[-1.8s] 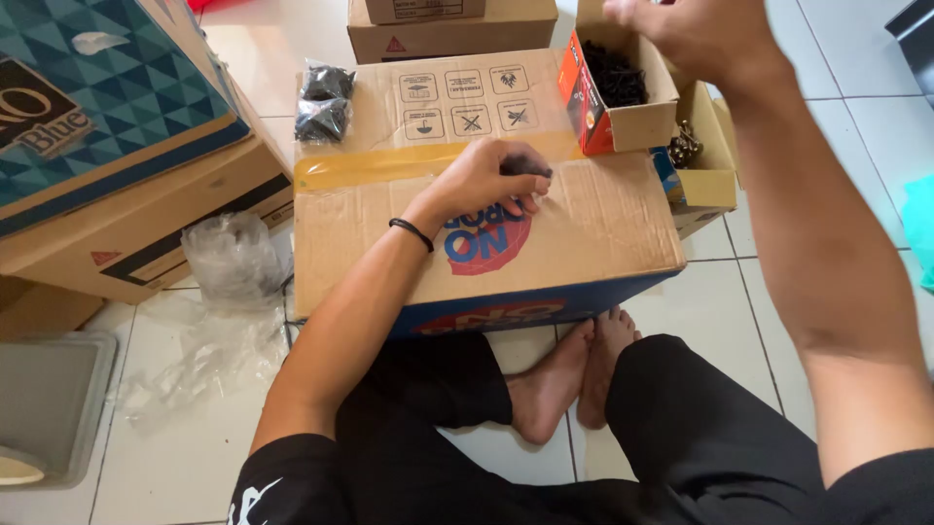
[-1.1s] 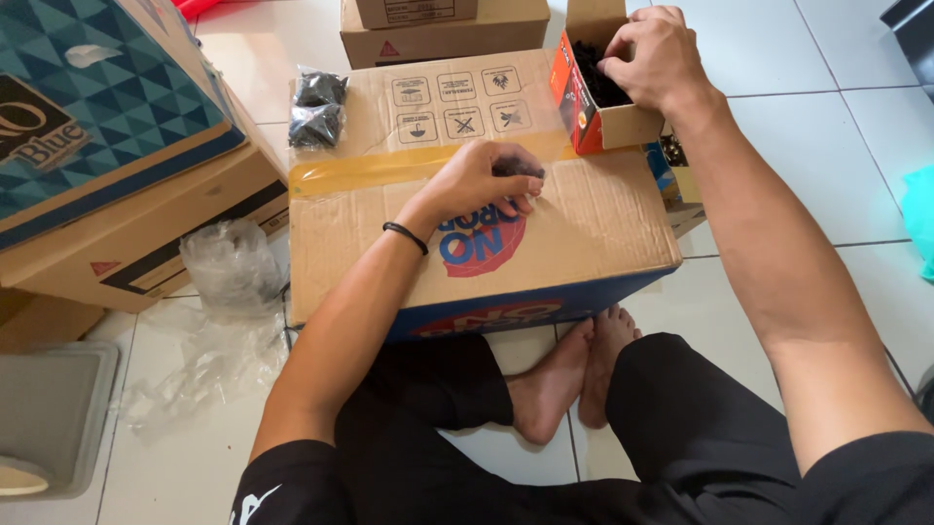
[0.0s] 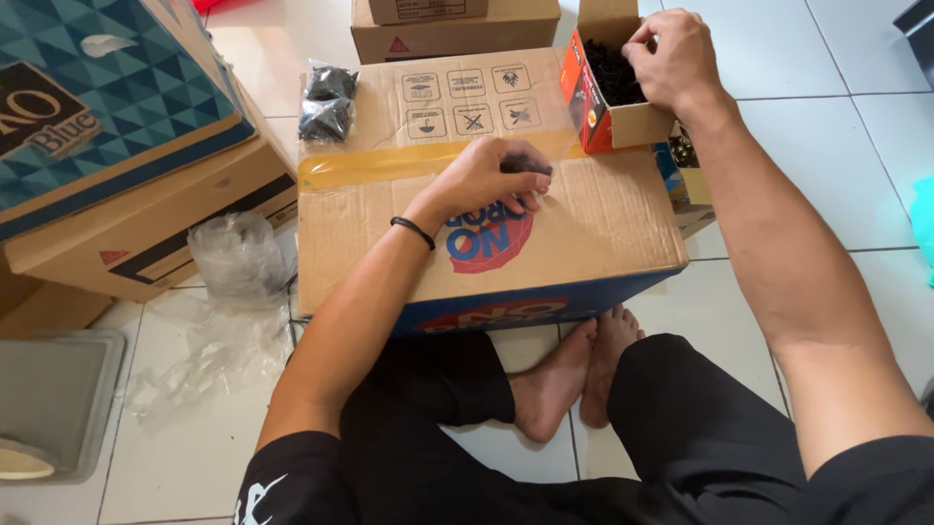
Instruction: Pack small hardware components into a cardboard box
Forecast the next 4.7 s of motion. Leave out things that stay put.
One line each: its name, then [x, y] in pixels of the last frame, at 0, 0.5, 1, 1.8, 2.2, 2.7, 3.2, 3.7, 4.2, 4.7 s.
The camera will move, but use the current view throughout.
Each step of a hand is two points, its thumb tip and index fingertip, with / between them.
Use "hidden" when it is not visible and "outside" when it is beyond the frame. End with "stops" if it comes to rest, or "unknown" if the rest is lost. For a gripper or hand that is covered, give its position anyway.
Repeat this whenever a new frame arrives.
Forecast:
left hand: [546, 184]/[546, 178] [544, 177]/[546, 173] [544, 179]/[545, 173] [547, 178]/[548, 172] [547, 175]/[551, 159] [544, 176]/[536, 161] [543, 171]/[536, 163] [534, 180]/[543, 171] [540, 189]/[547, 182] [542, 185]/[546, 182]
right hand: [629, 46]/[631, 54] [632, 40]/[646, 48] [578, 43]/[602, 56] [545, 119]/[547, 121] [548, 118]/[551, 123] [550, 121]/[550, 125] [546, 120]/[545, 121] [539, 125]/[529, 133] [537, 118]/[523, 110] [610, 59]/[591, 51]

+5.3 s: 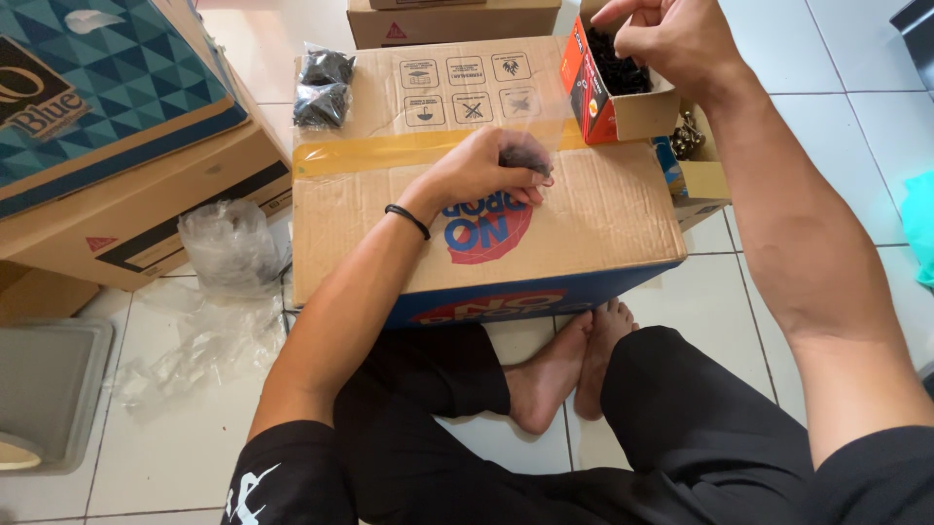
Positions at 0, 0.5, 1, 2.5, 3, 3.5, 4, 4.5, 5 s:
right hand: [628, 46]/[599, 28] [650, 39]/[650, 40] [646, 40]/[637, 25] [569, 47]/[567, 56] [552, 69]/[558, 67] [582, 65]/[555, 23] [579, 59]/[569, 21] [580, 65]/[566, 38] [588, 66]/[568, 53]

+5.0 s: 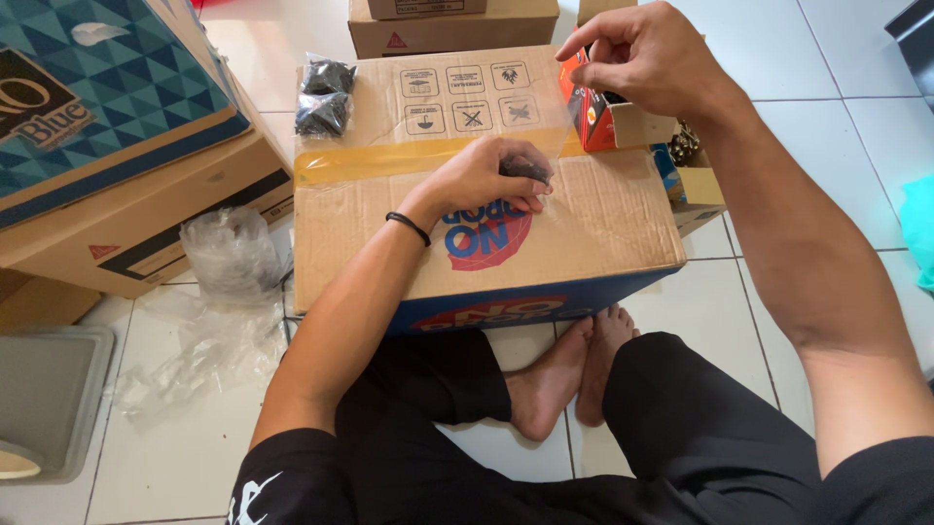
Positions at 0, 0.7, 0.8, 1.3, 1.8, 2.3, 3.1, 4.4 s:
clear plastic bag of black screws: [524, 160] [524, 162] [524, 160] [524, 159] [526, 161] [525, 162] [526, 159] [539, 121]
left hand: [543, 189]/[549, 178] [542, 191]/[547, 179] [542, 190]/[548, 180] [542, 191]/[548, 182] [543, 191]/[548, 182] [542, 189]/[547, 181] [546, 191]/[548, 177] [542, 166]/[547, 137]
right hand: [582, 74]/[563, 62] [636, 49]/[607, 16] [631, 51]/[610, 20] [621, 73]/[611, 60] [618, 81]/[622, 78] [626, 59]/[629, 55] [546, 100]/[549, 96] [546, 48]/[557, 75]

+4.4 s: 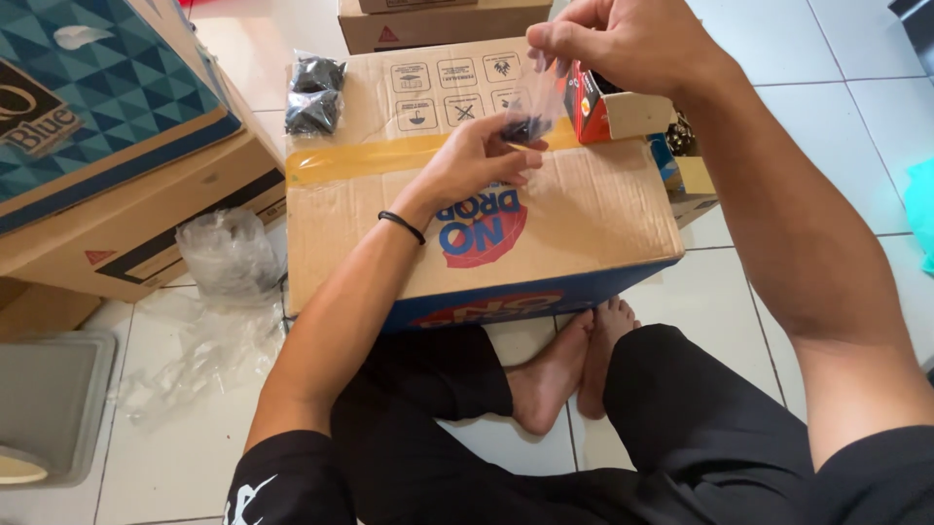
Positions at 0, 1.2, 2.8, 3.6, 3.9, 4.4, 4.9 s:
clear plastic bag of black screws: [531, 114] [518, 133] [517, 143] [490, 103] [463, 84] [504, 128] [518, 145]
left hand: [535, 159]/[540, 130] [533, 164]/[541, 155] [537, 173]/[538, 168] [514, 121]/[519, 112] [501, 107]/[501, 102] [527, 152]/[525, 145] [541, 173]/[543, 164]
right hand: [535, 39]/[548, 66] [544, 50]/[547, 59] [574, 27]/[581, 25] [542, 110]/[531, 109] [518, 157]/[519, 152] [561, 25]/[561, 16] [539, 122]/[546, 112]

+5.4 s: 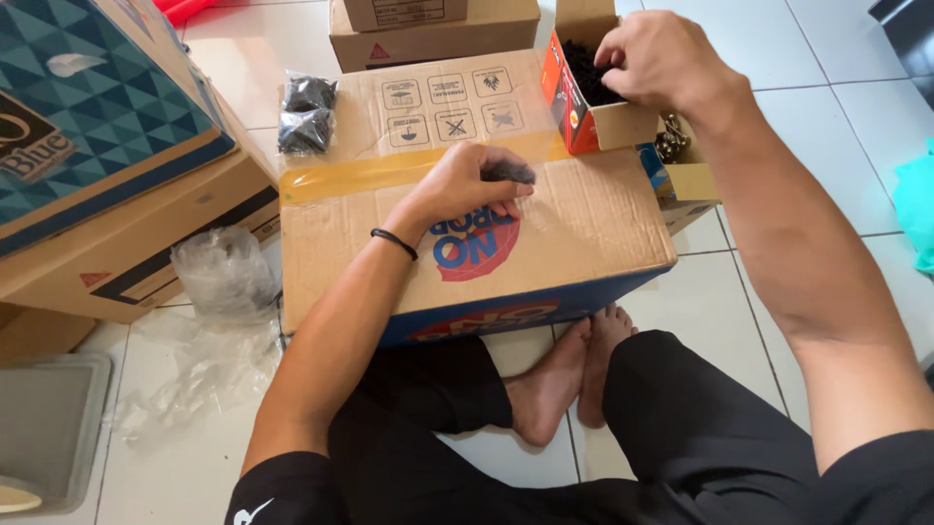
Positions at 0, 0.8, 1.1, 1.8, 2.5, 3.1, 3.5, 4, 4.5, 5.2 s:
right hand: [613, 74]/[597, 64] [602, 62]/[597, 62] [572, 54]/[568, 54] [550, 117]/[551, 114] [592, 61]/[588, 64] [588, 79]/[591, 83] [592, 77]/[598, 80] [603, 72]/[604, 85] [579, 44]/[577, 54] [532, 142]/[543, 140]

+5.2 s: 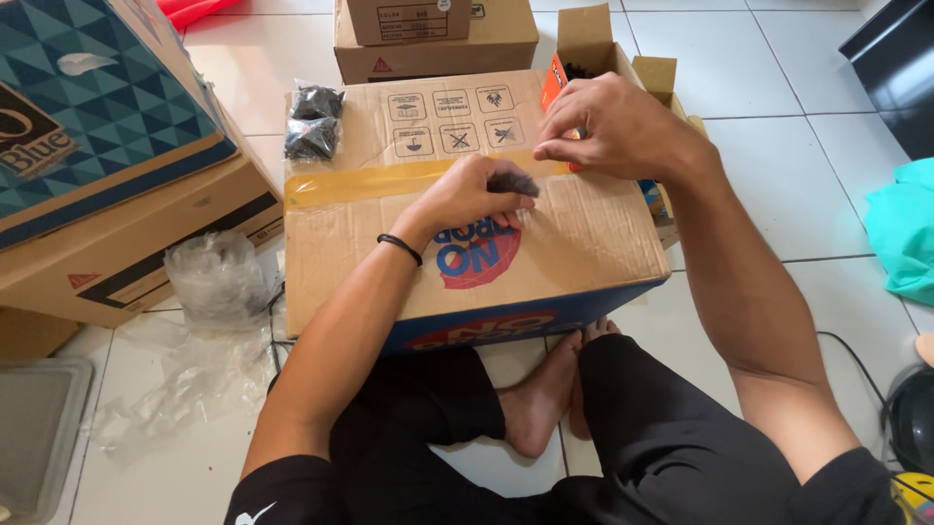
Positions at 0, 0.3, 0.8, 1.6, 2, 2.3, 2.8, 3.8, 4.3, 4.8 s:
clear plastic bag of black screws: [514, 175] [514, 171] [512, 172] [512, 172] [512, 174] [512, 174] [513, 173] [531, 166] [519, 137] [514, 129]
black screw: hidden hidden hidden hidden hidden [599, 81] [543, 96] hidden hidden hidden
left hand: [531, 203]/[533, 197] [532, 199]/[534, 197] [532, 201]/[526, 200] [532, 203]/[525, 201] [532, 203]/[526, 202] [531, 202]/[524, 203] [532, 203]/[527, 201] [531, 192]/[538, 170] [523, 166]/[524, 154] [526, 161]/[520, 143]
right hand: [536, 157]/[546, 155] [576, 62]/[578, 76] [605, 116]/[603, 110] [609, 111]/[599, 116] [617, 111]/[613, 122] [606, 85]/[614, 85] [558, 95]/[552, 92] [535, 151]/[551, 151] [530, 154]/[543, 67] [532, 163]/[529, 158]

